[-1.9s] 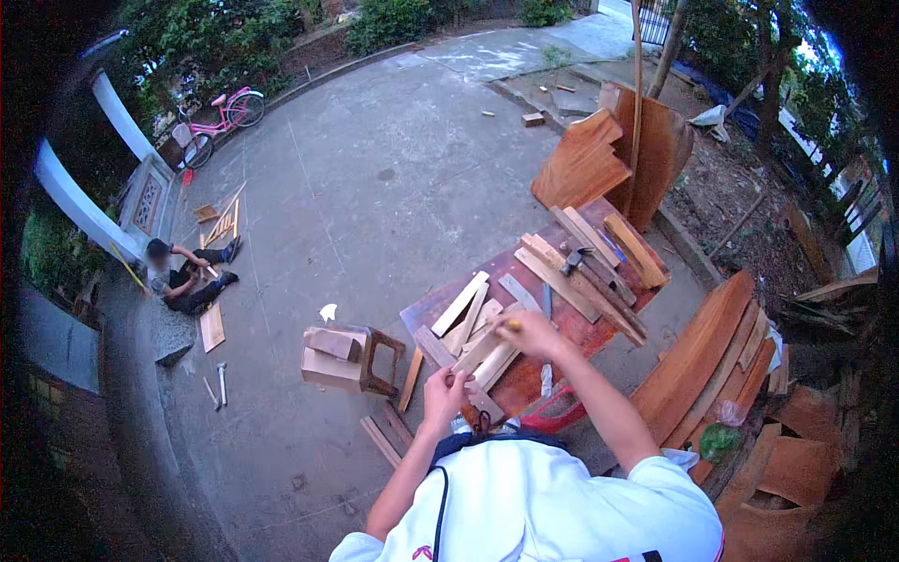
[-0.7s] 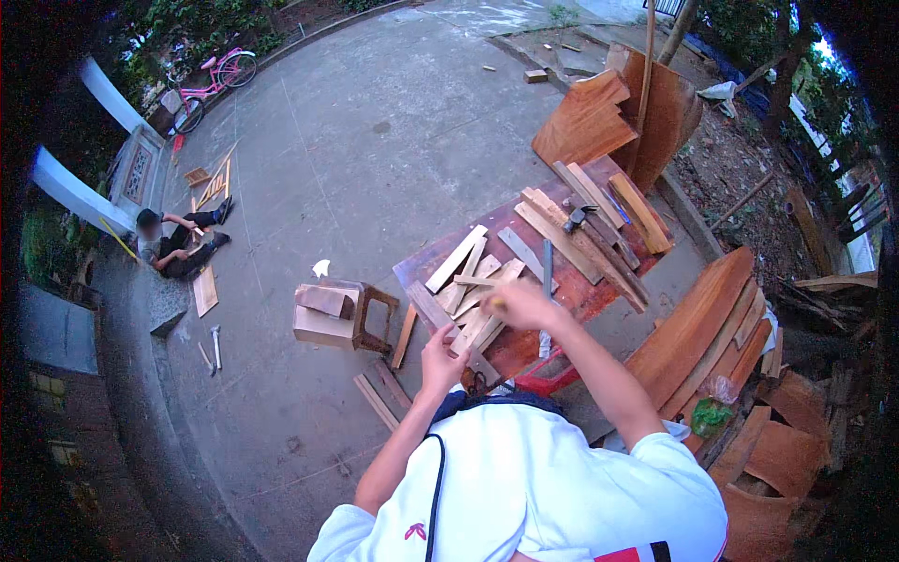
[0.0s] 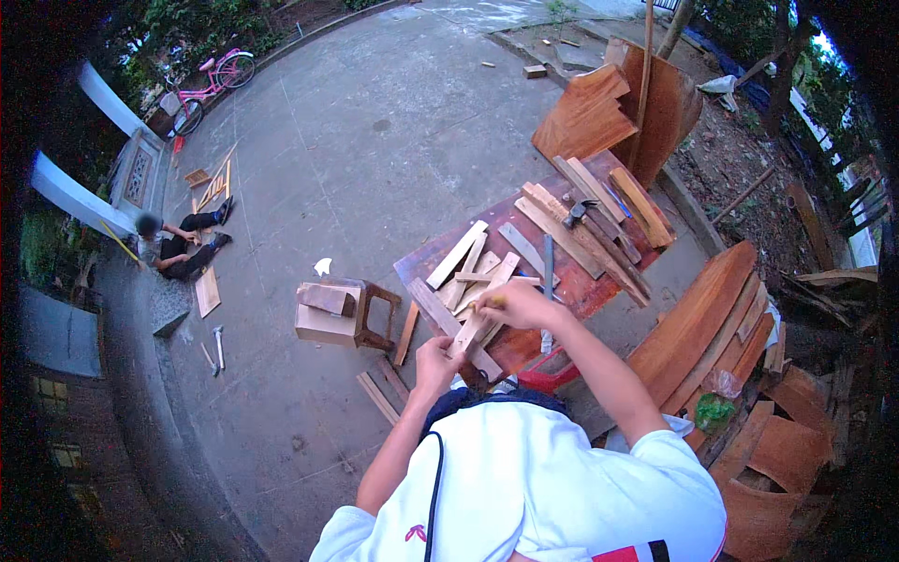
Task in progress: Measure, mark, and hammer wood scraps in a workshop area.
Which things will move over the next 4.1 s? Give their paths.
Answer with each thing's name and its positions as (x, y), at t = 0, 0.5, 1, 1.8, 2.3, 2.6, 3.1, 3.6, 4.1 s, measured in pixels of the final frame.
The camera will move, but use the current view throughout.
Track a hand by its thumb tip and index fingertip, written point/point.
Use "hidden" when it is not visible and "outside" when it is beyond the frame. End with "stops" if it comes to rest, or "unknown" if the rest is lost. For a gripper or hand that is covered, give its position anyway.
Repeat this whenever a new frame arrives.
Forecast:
yellow-handled paintbrush: (489, 302) (508, 281) (496, 319) (487, 277) (555, 286) (589, 313) (584, 311) (582, 313) (527, 320)
long pale wood slat: (482, 308) (486, 303) (484, 300) (478, 301) (497, 283) (514, 271) stops
long pinkish-brown wood plank: (447, 322) (447, 322) (447, 322) (447, 322) (447, 322) (447, 322) (457, 328) (451, 344) (455, 342)
left hand: (463, 353)/(452, 341) (460, 356)/(451, 341) (462, 361)/(454, 345) (464, 358)/(454, 345) (481, 339)/(471, 322) (500, 331)/(491, 308) (452, 312)/(415, 301) (444, 327)/(424, 332) (444, 319)/(420, 309)
right hand: (488, 310)/(489, 303) (499, 296)/(493, 290) (482, 334)/(480, 329) (487, 289)/(492, 280) (549, 284)/(547, 280) (585, 312)/(583, 309) (581, 306)/(579, 304) (576, 310)/(573, 307) (521, 325)/(519, 319)

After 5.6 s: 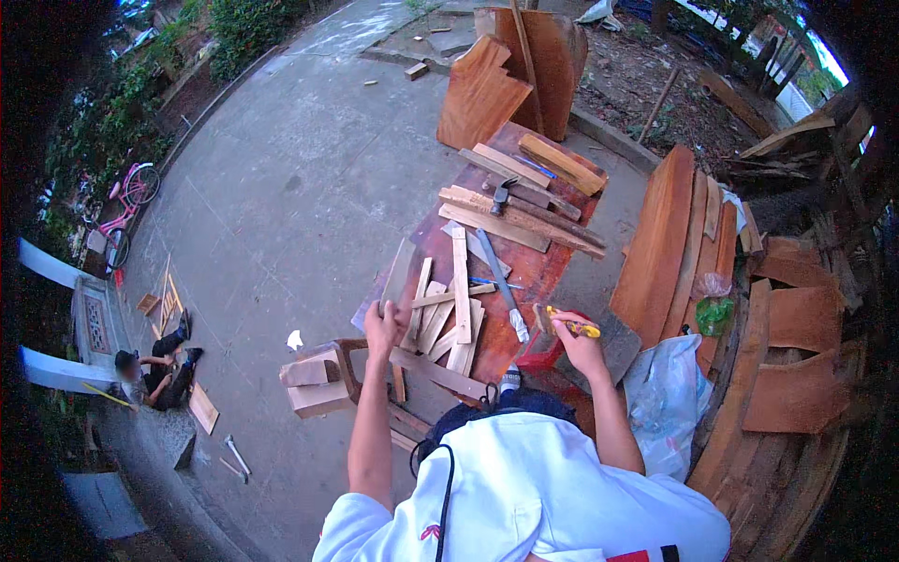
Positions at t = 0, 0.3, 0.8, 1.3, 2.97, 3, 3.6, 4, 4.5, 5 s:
yellow-handled paintbrush: (562, 323) (513, 329) (519, 321) (506, 341) (542, 286) (541, 286) (462, 283) stops
claw hammer with wooden handle: (535, 211) (535, 211) (535, 211) (535, 211) (535, 211) (535, 211) (535, 211) (535, 211) (540, 213) (616, 253)
short flat wood slat: (398, 278) (470, 327) (478, 337) (483, 331) (476, 325) (475, 326) (475, 349) (473, 353) (479, 345) (503, 316)
left hand: (390, 303)/(386, 308) (448, 342)/(445, 344) (460, 352)/(458, 356) (456, 349)/(460, 350) (443, 338)/(469, 347) (441, 340)/(468, 347) (443, 372)/(460, 380) (439, 379)/(460, 385) (442, 373)/(465, 383) (477, 343)/(489, 356)
right hand: (557, 323)/(555, 319) (503, 335)/(499, 326) (502, 323)/(500, 319) (498, 347)/(490, 337) (544, 282)/(536, 281) (542, 281)/(534, 280) (469, 273)/(472, 272) (562, 251)/(572, 236) (568, 238)/(583, 227) (584, 287)/(584, 292)

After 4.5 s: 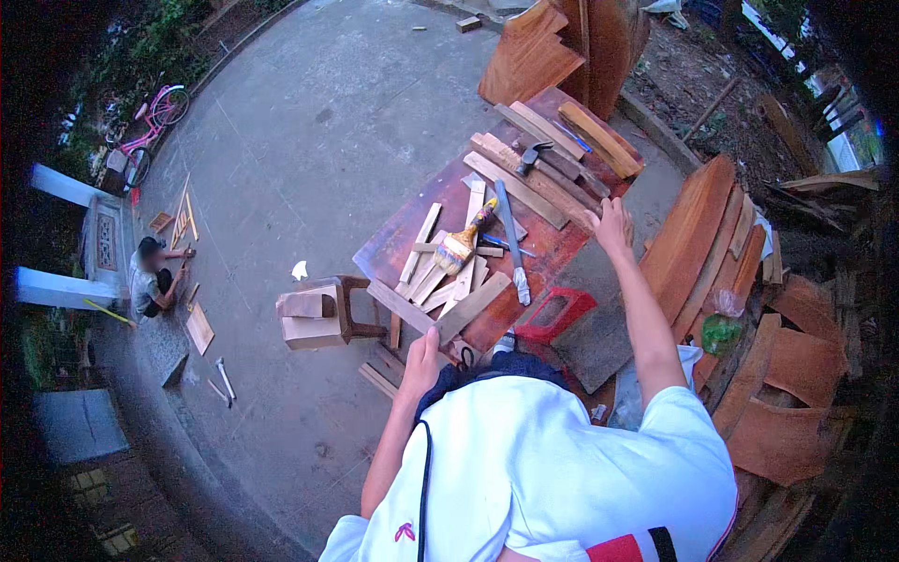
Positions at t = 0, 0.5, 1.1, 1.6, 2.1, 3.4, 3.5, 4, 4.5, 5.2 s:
claw hammer with wooden handle: (562, 181) (636, 234) (640, 314) (613, 321) (592, 304) (591, 295) (591, 289) (588, 268) (587, 261) (585, 268)
short flat wood slat: (472, 306) (504, 280) (540, 252) (542, 253) (542, 253) (538, 257) stops
metal file with white-wrapped handle: (511, 237) (511, 237) (511, 237) (516, 222) (490, 226) (493, 244) stops
left hand: (431, 328)/(453, 342) (472, 303)/(483, 319) (526, 284)/(533, 306) (532, 296)/(525, 251) (519, 293)/(498, 263) (536, 286)/(540, 256) stops
right hand: (587, 213)/(605, 206) (594, 266)/(592, 272) (604, 331)/(600, 334) (579, 337)/(576, 342) (569, 320)/(570, 331) (579, 303)/(581, 304) (580, 289)/(580, 290) (587, 261)/(578, 271) (593, 257)/(583, 266) (585, 260)/(580, 273)

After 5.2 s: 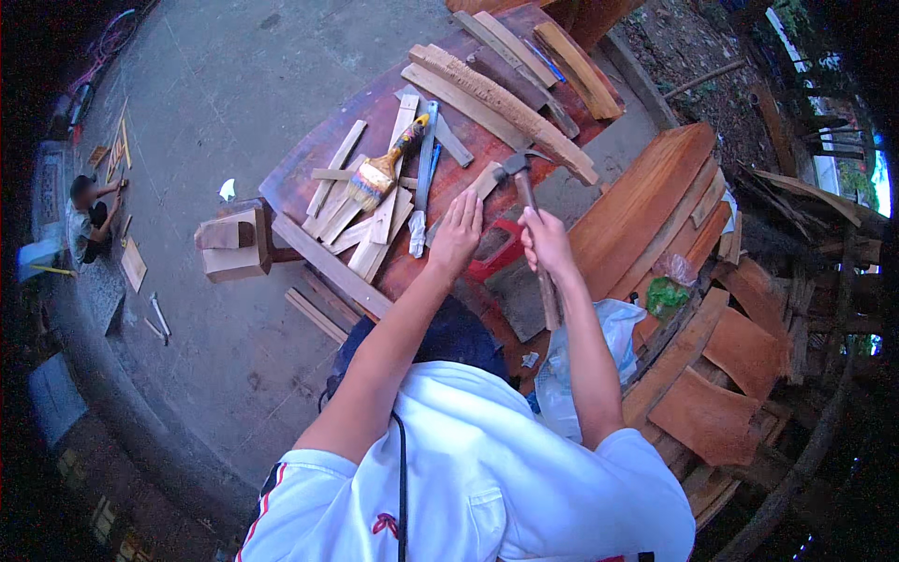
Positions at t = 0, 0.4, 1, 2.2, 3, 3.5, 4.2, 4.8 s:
claw hammer with wooden handle: (534, 229) (551, 222) (549, 221) (560, 255) (535, 221) stops
right hand: (535, 206)/(527, 220) (544, 205)/(534, 220) (540, 205)/(538, 223) (559, 240)/(548, 254) (527, 223)/(534, 211) (535, 233)/(544, 217) (533, 228)/(542, 218) (537, 224)/(547, 215)

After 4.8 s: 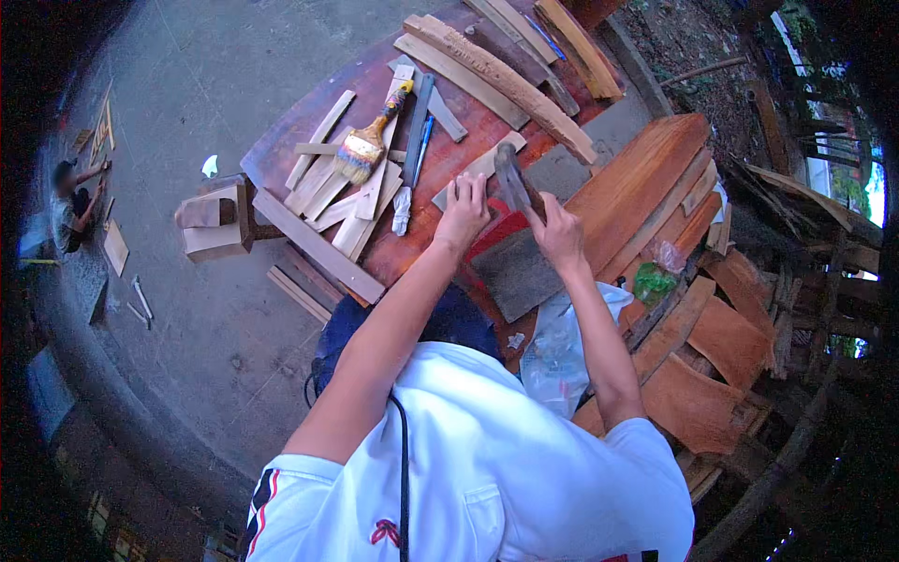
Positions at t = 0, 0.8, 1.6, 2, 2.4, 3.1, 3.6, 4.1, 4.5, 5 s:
claw hammer with wooden handle: (534, 201) (544, 188) (528, 235) (521, 244) (504, 248) (494, 249) (489, 257) (483, 260) (480, 264) (475, 262)
right hand: (529, 205)/(540, 196) (536, 196)/(546, 189) (519, 235)/(525, 235) (510, 246)/(519, 243) (494, 251)/(503, 248) (482, 255)/(496, 249) (476, 261)/(491, 253) (472, 264)/(487, 256) (469, 268)/(479, 267) (463, 267)/(478, 262)

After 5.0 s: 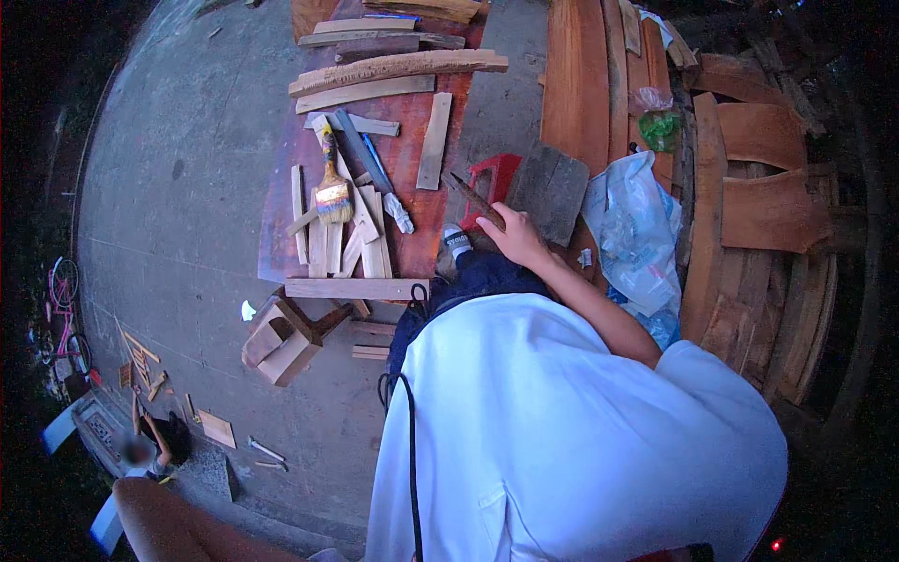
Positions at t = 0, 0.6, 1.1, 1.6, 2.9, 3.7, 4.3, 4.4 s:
claw hammer with wooden handle: (487, 212) (487, 207) (492, 205) (496, 205) (463, 179) (465, 176) (453, 182) (452, 180)
short flat wood slat: (434, 142) (434, 142) (435, 131) (387, 152) (375, 153) (387, 144) (353, 153) (353, 151)
left hand: (139, 321)/(140, 277) (357, 122)/(364, 121) (437, 136)/(418, 135) (378, 137)/(381, 143) (374, 132)/(386, 150) (388, 123)/(396, 141) (351, 131)/(366, 147) (349, 131)/(363, 146)
right hand: (480, 223)/(491, 211) (484, 219)/(489, 209) (488, 217)/(489, 208) (496, 212)/(501, 212) (460, 187)/(464, 185) (465, 184)/(471, 180) (456, 190)/(465, 188) (453, 194)/(465, 192)

